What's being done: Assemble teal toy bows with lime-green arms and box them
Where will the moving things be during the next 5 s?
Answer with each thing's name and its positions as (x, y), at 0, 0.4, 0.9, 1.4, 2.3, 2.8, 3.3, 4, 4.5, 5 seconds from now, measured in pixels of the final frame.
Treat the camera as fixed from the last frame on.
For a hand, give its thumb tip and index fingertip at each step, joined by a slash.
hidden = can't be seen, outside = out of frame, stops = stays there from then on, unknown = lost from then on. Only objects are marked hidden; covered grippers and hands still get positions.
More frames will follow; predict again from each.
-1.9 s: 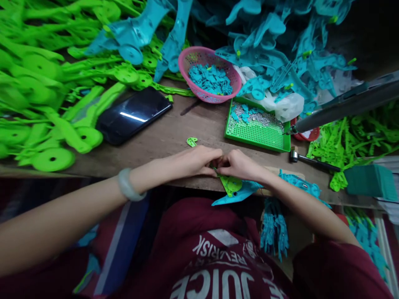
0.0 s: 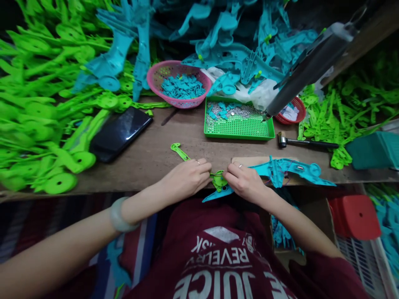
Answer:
teal toy bow body: (276, 169) (274, 169) (272, 173) (265, 171) (268, 184) (268, 182) (266, 183) (264, 183) (263, 181) (240, 165)
lime-green arm base half: (189, 160) (186, 159) (191, 159) (189, 152) (197, 154) (198, 153) (200, 152) (202, 151) (203, 150) (179, 154)
left hand: (212, 178)/(203, 182) (212, 173)/(205, 177) (212, 175)/(213, 177) (204, 169)/(207, 172) (228, 174)/(227, 173) (229, 174)/(228, 174) (234, 181)/(233, 174) (236, 178)/(234, 180) (236, 177)/(233, 179) (223, 177)/(227, 170)
right hand: (225, 177)/(226, 179) (228, 178)/(228, 181) (223, 176)/(222, 180) (231, 175)/(227, 173) (236, 169)/(233, 174) (236, 170)/(233, 174) (244, 170)/(238, 173) (250, 169)/(245, 171) (249, 166)/(246, 169) (234, 163)/(232, 165)

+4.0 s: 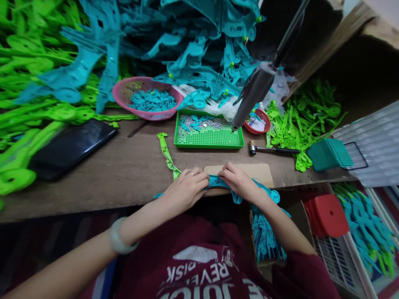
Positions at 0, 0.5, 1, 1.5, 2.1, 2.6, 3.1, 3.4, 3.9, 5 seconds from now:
teal toy bow body: (234, 190) (234, 189) (212, 175) (204, 176) (222, 172) (224, 174) (226, 175) (223, 170) stops
lime-green arm base half: (170, 163) (170, 161) (143, 167) (141, 167) (141, 160) (143, 168) (145, 176) (145, 176) (141, 164) (140, 166)
translucent plastic blade insert: hidden hidden hidden hidden hidden hidden (278, 135) (167, 209) hidden hidden
left hand: (207, 188)/(206, 190) (207, 187)/(204, 190) (192, 188)/(198, 181) (192, 185)/(195, 182) (196, 183)/(197, 182) unknown
right hand: (221, 178)/(217, 180) (220, 175)/(217, 178) (206, 173)/(204, 176) (204, 175)/(203, 179) (214, 182)/(212, 180) (270, 90)/(275, 86) (293, 138)/(292, 140) (175, 211)/(175, 214) (141, 189)/(139, 190) (276, 134)/(276, 119)

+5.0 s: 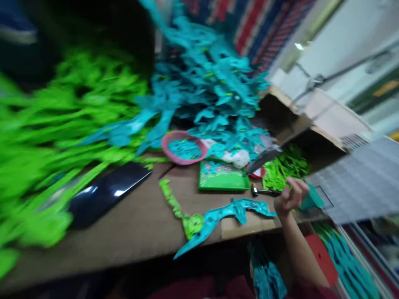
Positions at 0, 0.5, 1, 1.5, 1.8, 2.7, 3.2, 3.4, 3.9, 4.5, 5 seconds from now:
teal toy bow body: (237, 208) (237, 208) (246, 204) (245, 204) (244, 207) (246, 212) (244, 209) (244, 208) (243, 206) stops
lime-green arm base half: (176, 208) (176, 208) (176, 208) (176, 208) (185, 210) (185, 211) (176, 209) (176, 209) (176, 209) hidden hidden
translucent plastic blade insert: hidden hidden (285, 165) (175, 202) (179, 210) (181, 215) (175, 214) stops
lime-green arm cover: hidden hidden hidden hidden hidden hidden hidden (9, 66) (192, 240) (199, 217) (184, 209)
right hand: (287, 184)/(286, 174) (270, 143)/(274, 141) (288, 165)/(288, 169) (216, 242)/(211, 200) (199, 253)/(192, 216) (201, 251)/(188, 233) unknown

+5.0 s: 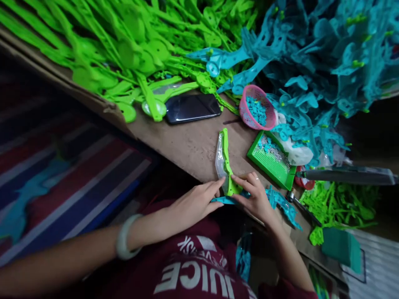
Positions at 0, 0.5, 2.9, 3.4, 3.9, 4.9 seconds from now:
teal toy bow body: (269, 198) (272, 199) (281, 201) (283, 200) (255, 202) (275, 202)
translucent plastic blade insert: (219, 161) (218, 160) (242, 161) (239, 162) (239, 162) (237, 166)
lime-green arm cover: (227, 162) (225, 160) (241, 167) (240, 166) (240, 165) (236, 172)
grey electric screwdriver: (349, 175) (349, 175) (319, 154) (331, 213) (349, 194) (313, 152)
left hand: (221, 202)/(228, 181) (219, 196)/(231, 187) (239, 195)/(254, 193) (241, 194)/(252, 193) (239, 193)/(251, 193) (236, 198)/(251, 197)
right hand: (231, 195)/(229, 177) (232, 196)/(228, 180) (307, 147)/(307, 147) (278, 205)/(290, 186) (297, 173)/(282, 160) (296, 143)/(295, 142)

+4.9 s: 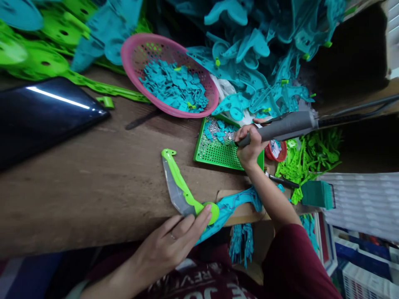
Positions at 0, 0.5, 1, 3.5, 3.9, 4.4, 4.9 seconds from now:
teal toy bow body: (249, 198) (214, 228) (230, 206) (250, 194) (249, 198) (231, 205) (231, 202)
translucent plastic blade insert: (176, 194) (168, 200) (169, 198) (176, 190) (178, 190) (172, 202) (165, 207)
lime-green arm cover: (186, 192) (177, 194) (178, 193) (185, 187) (188, 185) (182, 197) (176, 200)
grey electric screwdriver: (277, 130) (288, 150) (319, 212) (301, 135) (277, 131) (249, 117) hidden
left hand: (194, 231)/(213, 218) (194, 236)/(207, 226) (188, 234)/(207, 225) (194, 235)/(212, 218) (197, 235)/(212, 220) (201, 236)/(215, 221) (197, 235)/(212, 220)

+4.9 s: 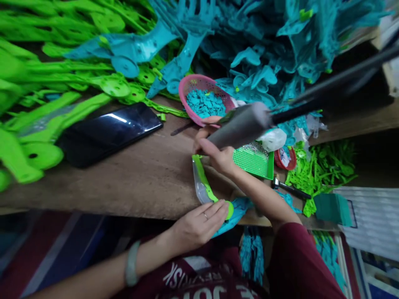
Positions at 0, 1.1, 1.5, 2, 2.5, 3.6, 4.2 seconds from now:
teal toy bow body: (243, 205) (198, 206) (198, 190) (209, 192) (224, 195) stops
translucent plastic blade insert: (200, 187) (208, 196) (185, 171) hidden hidden (179, 168) (179, 168)
lime-green arm cover: (206, 184) (183, 177) (165, 161) hidden hidden (188, 175) (188, 175)
lime-green arm base half: hidden hidden hidden hidden hidden (258, 276) (239, 289)
left hand: (216, 221)/(228, 212) (226, 233)/(251, 230) (218, 216)/(230, 205) unknown

